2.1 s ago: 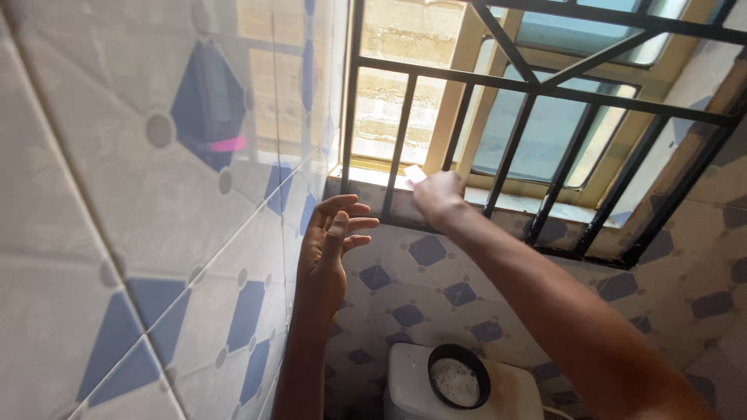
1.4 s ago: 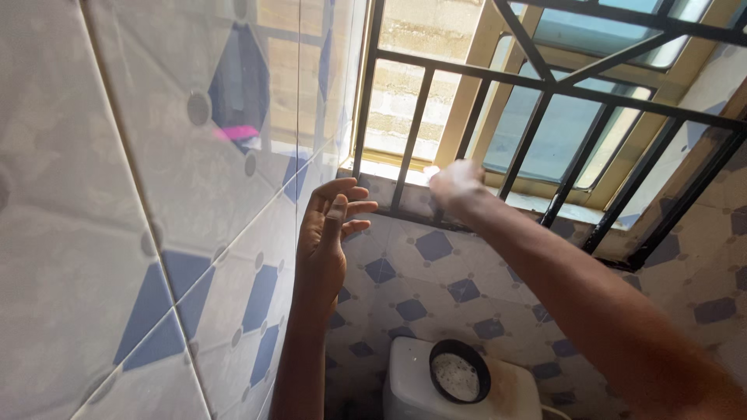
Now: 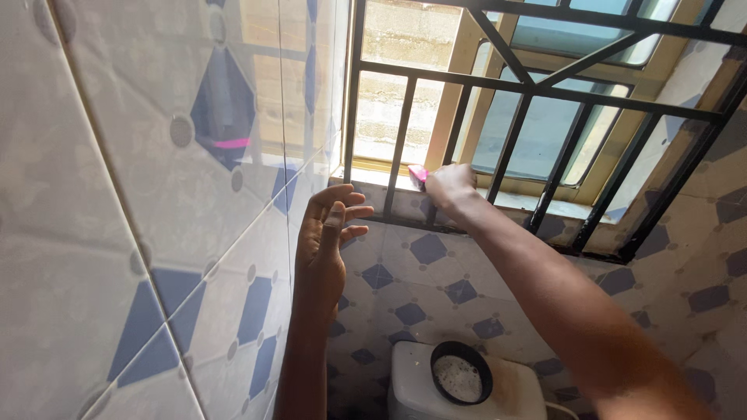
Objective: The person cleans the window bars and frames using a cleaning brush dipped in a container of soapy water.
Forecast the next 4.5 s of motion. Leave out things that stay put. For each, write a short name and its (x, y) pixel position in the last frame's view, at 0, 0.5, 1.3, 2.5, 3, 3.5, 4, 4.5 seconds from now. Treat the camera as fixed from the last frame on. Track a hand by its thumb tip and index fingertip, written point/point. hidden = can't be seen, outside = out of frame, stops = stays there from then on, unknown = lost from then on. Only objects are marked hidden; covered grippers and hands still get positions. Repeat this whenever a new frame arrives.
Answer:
pink cleaning brush: (419, 176) (439, 209) (445, 225) (476, 374) (466, 379) (476, 364) (434, 205) (427, 194)
left hand: (338, 207)/(350, 191) (325, 215)/(339, 202) (337, 219)/(349, 204) (380, 326)/(392, 318) (373, 333)/(382, 327) (370, 321)/(381, 315) (361, 243)/(373, 231) (350, 213)/(364, 201)
right hand: (436, 191)/(448, 194) (475, 234)/(458, 215) (501, 240)/(466, 225) (499, 406)/(492, 386) (485, 406)/(481, 398) (498, 399)/(482, 395) (472, 215)/(456, 202) (456, 195)/(463, 194)

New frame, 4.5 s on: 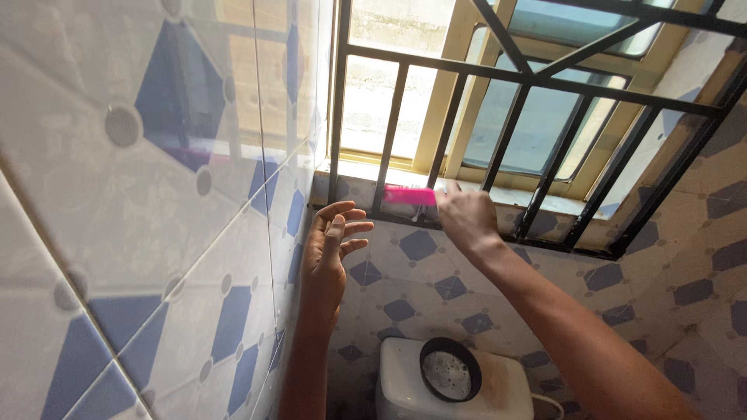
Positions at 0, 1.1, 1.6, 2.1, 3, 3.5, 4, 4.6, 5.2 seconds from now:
pink cleaning brush: (418, 196) (403, 175) (390, 183) (425, 215) (458, 230) (455, 237) (443, 248) (457, 223) (456, 234)
left hand: (338, 219)/(353, 206) (332, 205)/(348, 191) (331, 196)/(347, 181) (319, 199)/(335, 186) (343, 202)/(357, 188) (365, 210)/(379, 197) (360, 205)/(375, 195) stops
right hand: (448, 198)/(454, 197) (420, 193)/(424, 196) (413, 200)/(410, 191) (461, 251)/(442, 226) (475, 274)/(475, 246) (446, 270)/(455, 264) (426, 272)/(414, 272) (444, 256)/(430, 266) (446, 264)/(434, 276)

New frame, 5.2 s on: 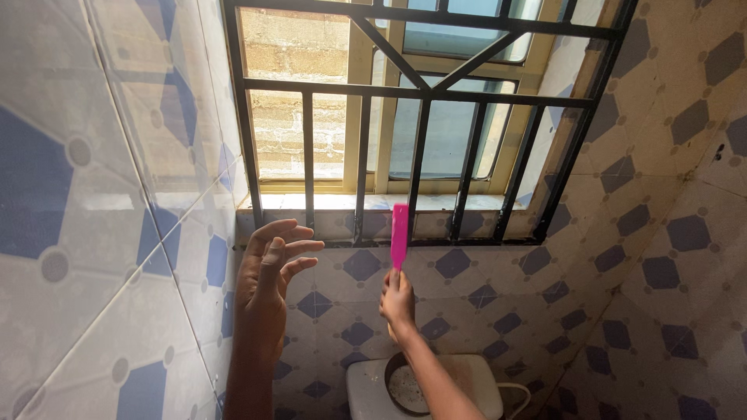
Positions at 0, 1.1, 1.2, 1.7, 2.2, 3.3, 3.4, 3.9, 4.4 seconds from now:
pink cleaning brush: (399, 239) (399, 231) (396, 237) (418, 254) (347, 261) (435, 256) (416, 259) (354, 248) (356, 238)
left hand: (278, 240)/(295, 225) (277, 239)/(293, 222) (281, 238)/(299, 223) (263, 253)/(281, 240) (287, 239)/(300, 224) (223, 257)/(239, 239) (232, 260)/(248, 243) (238, 268)/(254, 252) (253, 249)/(270, 233)
right hand: (396, 270)/(387, 284) (394, 263)/(383, 279) (393, 264)/(382, 280) (446, 269)/(447, 269) (374, 270)/(375, 292) (453, 270)/(453, 278) (443, 279)/(440, 283) (383, 257)/(383, 267) (379, 258)/(378, 246)

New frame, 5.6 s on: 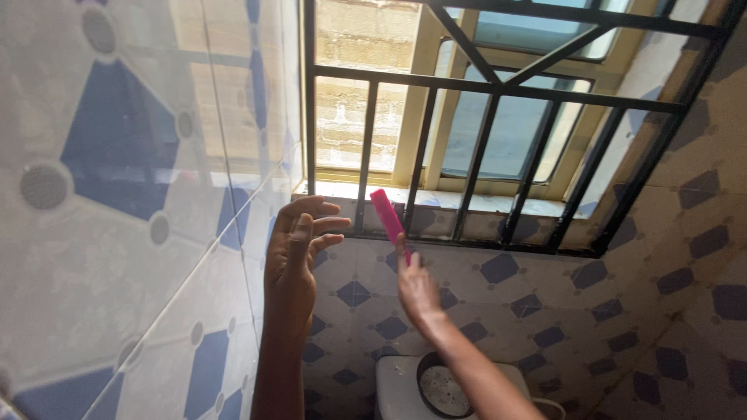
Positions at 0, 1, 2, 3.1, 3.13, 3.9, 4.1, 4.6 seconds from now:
pink cleaning brush: (391, 223) (427, 247) (396, 238) (392, 253) (391, 256) (427, 238) (448, 202) (426, 196)
right hand: (413, 272)/(405, 235) (443, 299)/(445, 268) (388, 282)/(403, 254) (386, 296)/(400, 268) (388, 300)/(401, 271) (434, 277)/(441, 251) (460, 234)/(460, 211) (444, 214)/(432, 208)

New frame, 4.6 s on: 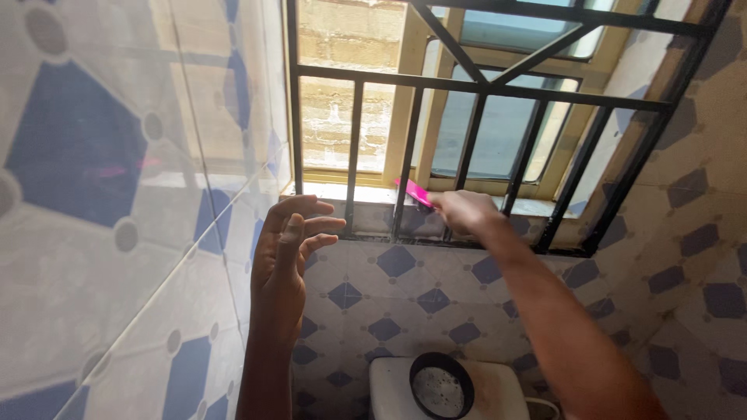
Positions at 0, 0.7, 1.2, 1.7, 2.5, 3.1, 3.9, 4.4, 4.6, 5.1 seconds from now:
pink cleaning brush: (419, 194) (374, 182) (397, 228) outside (464, 386) (458, 376) (413, 255) (379, 162) (382, 160) (338, 179)
left hand: (296, 218)/(317, 203) (276, 218)/(297, 201) (278, 250)/(296, 235) (314, 327)/(328, 312) (366, 374)/(380, 363) (336, 345)/(351, 335) (297, 268)/(315, 251) (292, 260)/(309, 243) (285, 251)/(301, 235) (267, 266)/(287, 250)
right hand: (438, 211)/(426, 205) (389, 201)/(394, 197) (427, 257)/(417, 233) outside outside/(483, 405) (475, 404)/(470, 389) (415, 188)/(420, 179) (406, 176)/(413, 176) (408, 181)/(414, 173) (369, 195)/(383, 197)

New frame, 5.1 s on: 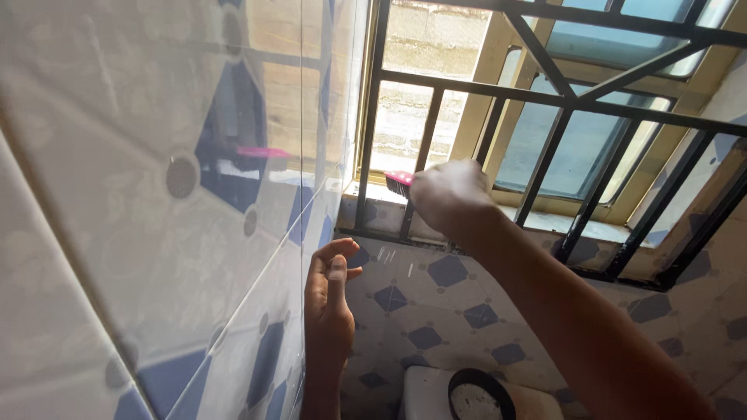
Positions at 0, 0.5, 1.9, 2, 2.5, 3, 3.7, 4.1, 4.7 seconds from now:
pink cleaning brush: (402, 182) (406, 186) (398, 184) (398, 177) (401, 178) (393, 184) (377, 245) (378, 232) (393, 237)
left hand: (336, 262)/(354, 247) (343, 271)/(357, 256) (349, 281)/(362, 264) (348, 281)/(361, 264) (347, 282)/(361, 265) (343, 250)/(359, 233) (328, 261)/(346, 247) (338, 259)/(356, 247) (335, 252)/(352, 237)
right hand: (432, 201)/(445, 204) (419, 197)/(427, 199) (449, 185)/(418, 183) (451, 180)/(424, 174) (439, 192)/(425, 180) (410, 201)/(414, 202) (384, 286)/(392, 254) (378, 266)/(373, 275) (391, 268)/(386, 280)

